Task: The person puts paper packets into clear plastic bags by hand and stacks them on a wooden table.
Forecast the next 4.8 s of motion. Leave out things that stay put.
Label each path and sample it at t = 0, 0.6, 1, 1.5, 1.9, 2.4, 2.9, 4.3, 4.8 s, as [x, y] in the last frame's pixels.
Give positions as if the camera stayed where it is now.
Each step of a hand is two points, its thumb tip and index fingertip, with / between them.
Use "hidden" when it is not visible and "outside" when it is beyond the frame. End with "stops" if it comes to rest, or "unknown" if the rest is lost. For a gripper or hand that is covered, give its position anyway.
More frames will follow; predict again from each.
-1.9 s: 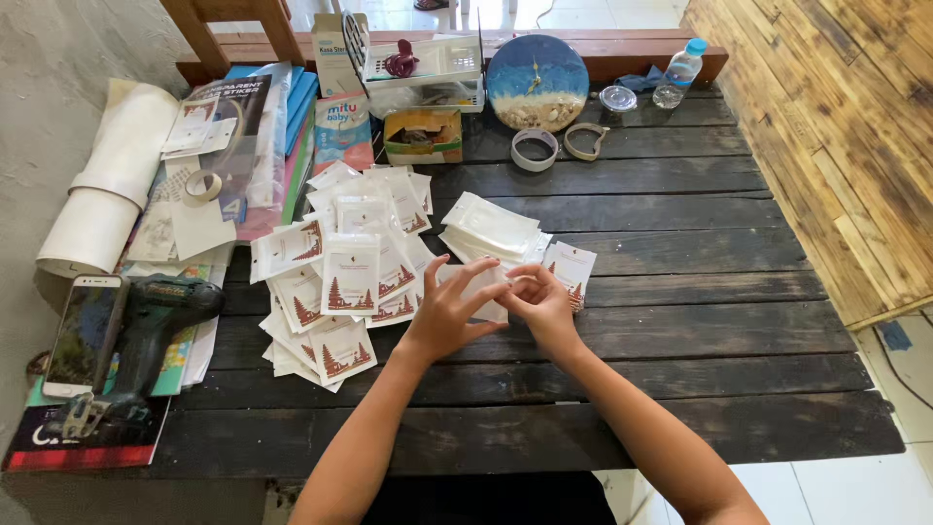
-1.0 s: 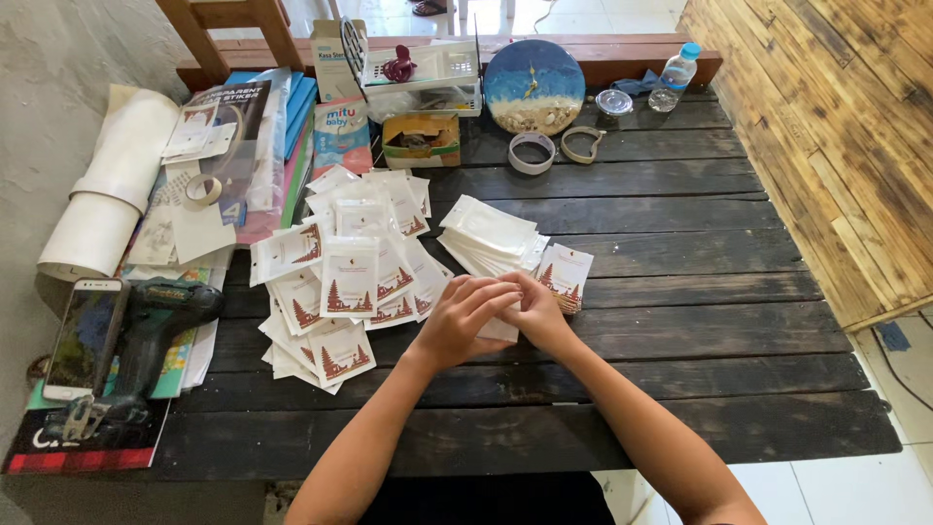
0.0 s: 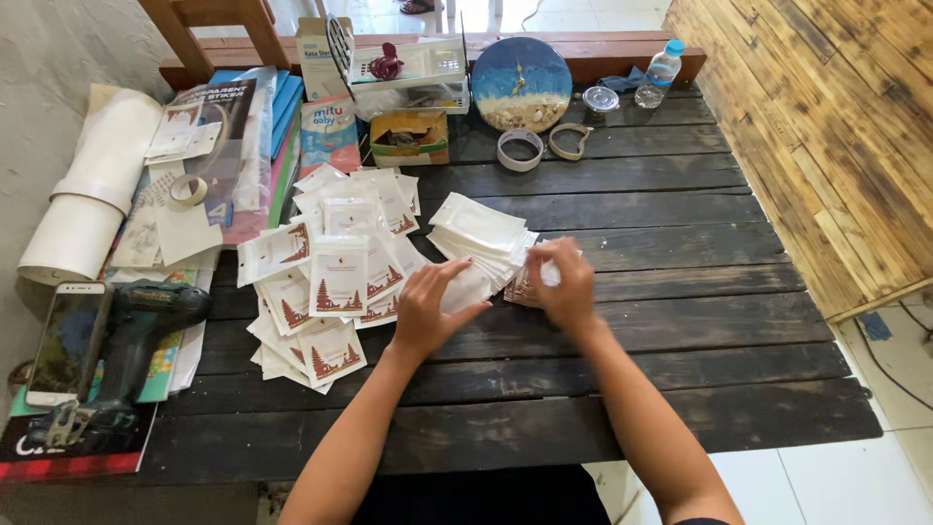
paper packet with brown temple print: [536, 274] [548, 269] [556, 259] [602, 226] [550, 254] [525, 264] [510, 278] [495, 289] [490, 294]
left hand: [488, 302]/[471, 261] [490, 305]/[476, 264] [494, 307]/[482, 267] [496, 309]/[483, 268] [496, 311]/[481, 268] [494, 309]/[472, 263] [499, 322]/[472, 260] [493, 319]/[468, 259] [500, 325]/[474, 264]
right hand: [527, 256]/[525, 255] [554, 269]/[564, 234] [554, 262]/[567, 242] [603, 223]/[615, 221] [552, 252]/[562, 244] [517, 279]/[541, 222] [512, 300]/[521, 242] [493, 304]/[499, 244] [485, 308]/[492, 261]

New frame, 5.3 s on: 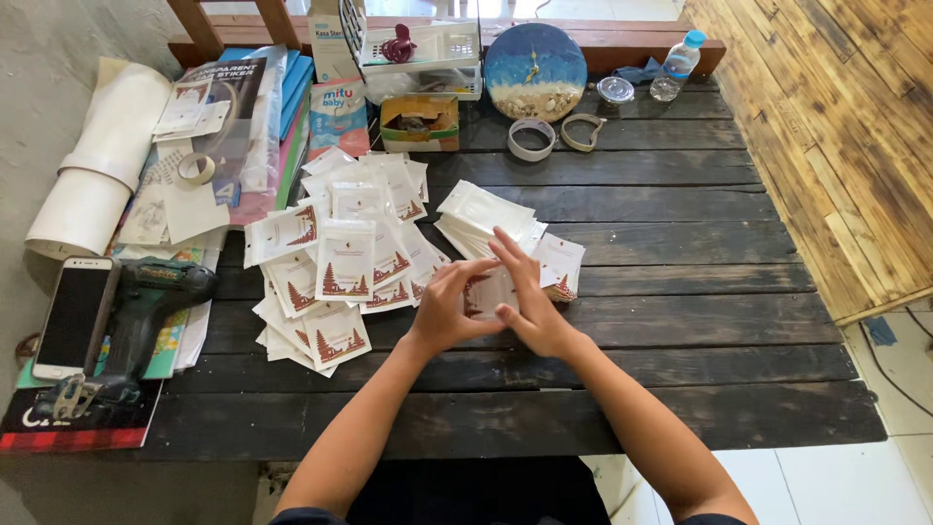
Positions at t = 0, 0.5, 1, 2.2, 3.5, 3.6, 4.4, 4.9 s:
clear plastic bag: [485, 292] [483, 279] [486, 294] [512, 295] [505, 293] [504, 293] [360, 202] [322, 216]
paper packet with brown temple print: [490, 292] [485, 281] [486, 296] [513, 303] [506, 301] [505, 301] [365, 203] [322, 217]
left hand: [511, 327]/[495, 263] [501, 302]/[492, 255] [515, 318]/[517, 279] [504, 284]/[495, 254] [479, 265]/[482, 250] [478, 265]/[481, 250] [370, 229]/[346, 222] [396, 234]/[345, 213]
right hand: [497, 307]/[489, 239] [501, 277]/[487, 245] [497, 296]/[497, 262] [532, 253]/[525, 263] [522, 255]/[508, 258] [522, 256]/[508, 259] [566, 243]/[550, 234] [552, 249]/[553, 231]

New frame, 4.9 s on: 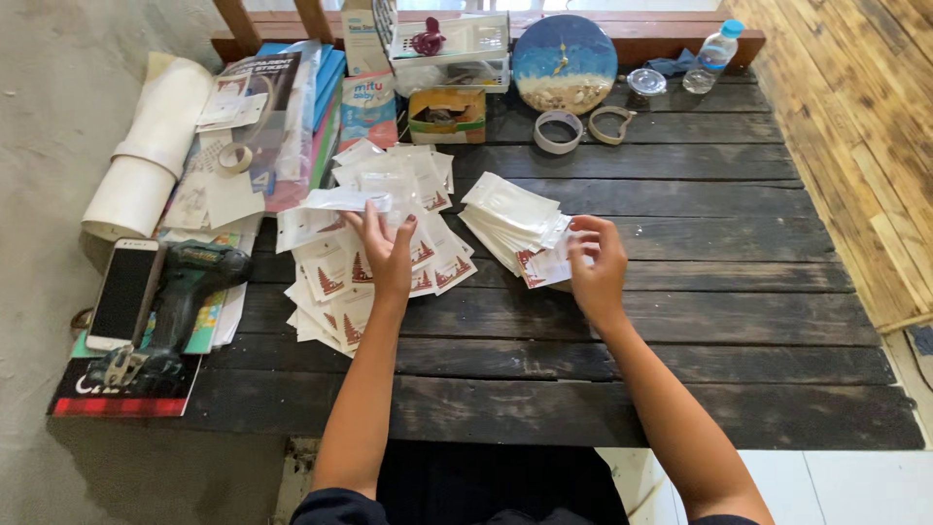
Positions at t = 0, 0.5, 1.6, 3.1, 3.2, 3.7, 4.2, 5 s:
clear plastic bag: [510, 203] [510, 203] [525, 225] [506, 259] [510, 259] [505, 268] stops
left hand: [420, 219]/[371, 199] [421, 227]/[368, 205] [497, 252]/[500, 235] [497, 265]/[496, 230] [518, 280]/[510, 234] [529, 294]/[530, 256] [518, 295]/[524, 269] [524, 287]/[523, 254]
right hand: [573, 237]/[575, 219] [528, 263]/[530, 239] [532, 259]/[520, 246] [531, 259]/[532, 237] [535, 257]/[541, 232] [523, 267]/[527, 239] [517, 271]/[529, 249] [513, 279]/[506, 277]

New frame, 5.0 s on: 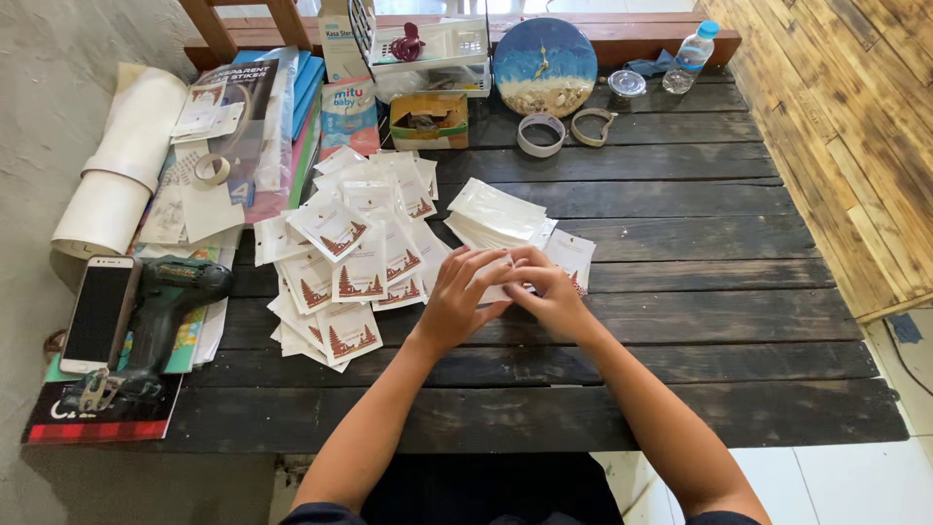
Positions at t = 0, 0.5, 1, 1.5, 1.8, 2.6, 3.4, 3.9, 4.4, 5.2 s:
paper packet with brown temple print: [570, 258] [570, 258] [570, 258] [552, 269] [544, 252] [528, 262] [523, 257] [524, 268] [521, 272] [508, 271]
left hand: [514, 295]/[512, 263] [513, 296]/[502, 254] [502, 284]/[485, 247] [508, 290]/[481, 237] [483, 282]/[495, 252] [469, 280]/[488, 243] [502, 287]/[477, 231] [502, 295]/[490, 242] [496, 298]/[497, 250] [507, 296]/[509, 254]
right hand: [503, 288]/[495, 286] [520, 270]/[500, 279] [530, 259]/[521, 249] [540, 269]/[536, 268] [548, 254]/[536, 254] [506, 286]/[511, 261] [521, 271]/[525, 245] [517, 276]/[521, 260] [510, 290]/[511, 251] [515, 276]/[513, 237]

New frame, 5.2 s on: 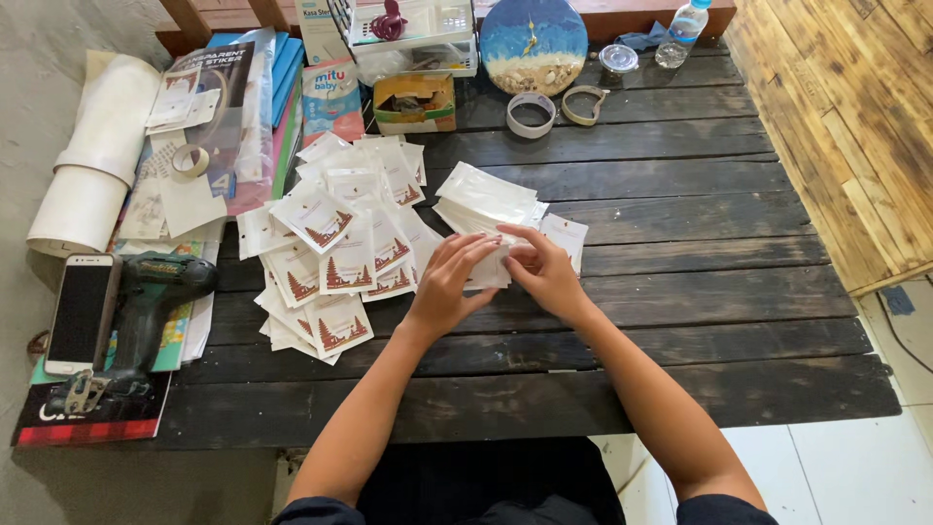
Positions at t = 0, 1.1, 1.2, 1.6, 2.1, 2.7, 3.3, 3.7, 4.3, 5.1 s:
clear plastic bag: [488, 262] [477, 259] [481, 271] [508, 275] [502, 267] [506, 262] [503, 255] [503, 249] [338, 203] [308, 219]
paper packet with brown temple print: [491, 261] [479, 261] [481, 274] [510, 283] [504, 276] [507, 269] [505, 261] [505, 255] [342, 203] [314, 218]
left hand: [497, 282]/[498, 240] [502, 275]/[477, 244] [498, 272]/[476, 243] [495, 268]/[485, 235] [483, 264]/[472, 233] [483, 265]/[473, 218] [491, 295]/[469, 215] [494, 292]/[466, 209] [365, 224]/[341, 201] [384, 230]/[369, 201]
right hand: [505, 262]/[502, 222] [497, 272]/[494, 244] [499, 263]/[498, 243] [521, 240]/[531, 225] [491, 268]/[484, 245] [508, 252]/[511, 216] [513, 256]/[517, 213] [515, 247]/[522, 206] [535, 233]/[548, 195] [493, 264]/[501, 237]

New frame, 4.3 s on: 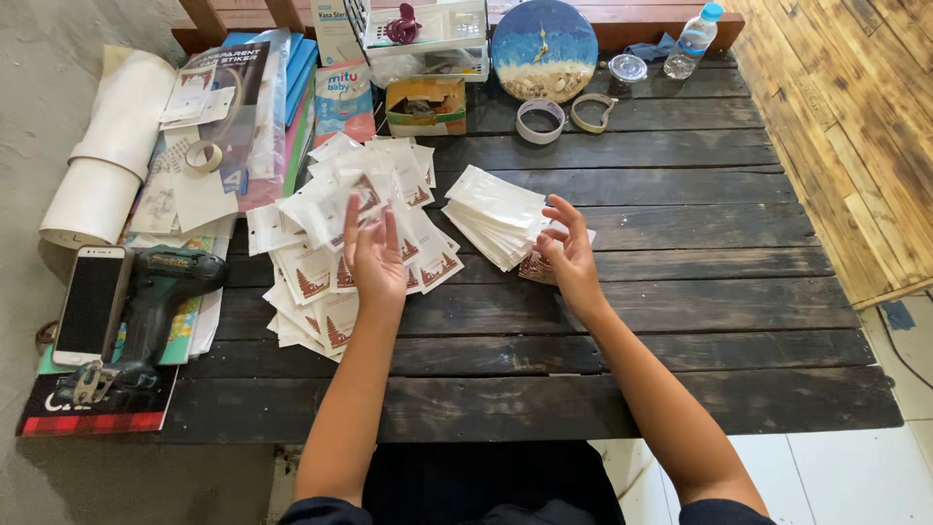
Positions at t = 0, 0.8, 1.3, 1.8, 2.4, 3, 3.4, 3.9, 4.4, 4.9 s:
clear plastic bag: [350, 200] [320, 215] stops
paper packet with brown temple print: [354, 200] [326, 214] stops
clear plastic bag: [496, 195] [496, 195] [498, 200] [474, 246] [489, 253] [490, 259] [485, 257] [488, 261] [490, 269] [489, 271]
left hand: [376, 222]/[352, 198] [394, 228]/[380, 199] [456, 237]/[455, 219] [454, 240]/[450, 224] [483, 260]/[479, 220] [506, 284]/[509, 253] [499, 283]/[493, 261] [502, 288]/[498, 259] [509, 295]/[512, 256] [509, 299]/[510, 260]
right hand: [543, 235]/[556, 198] [500, 265]/[509, 238] [511, 259]/[510, 226] [488, 289]/[492, 259] [505, 258]/[513, 227] [503, 266]/[515, 236] [515, 252]/[517, 244] [512, 257]/[514, 239] [515, 261]/[516, 249] [515, 263]/[516, 251]

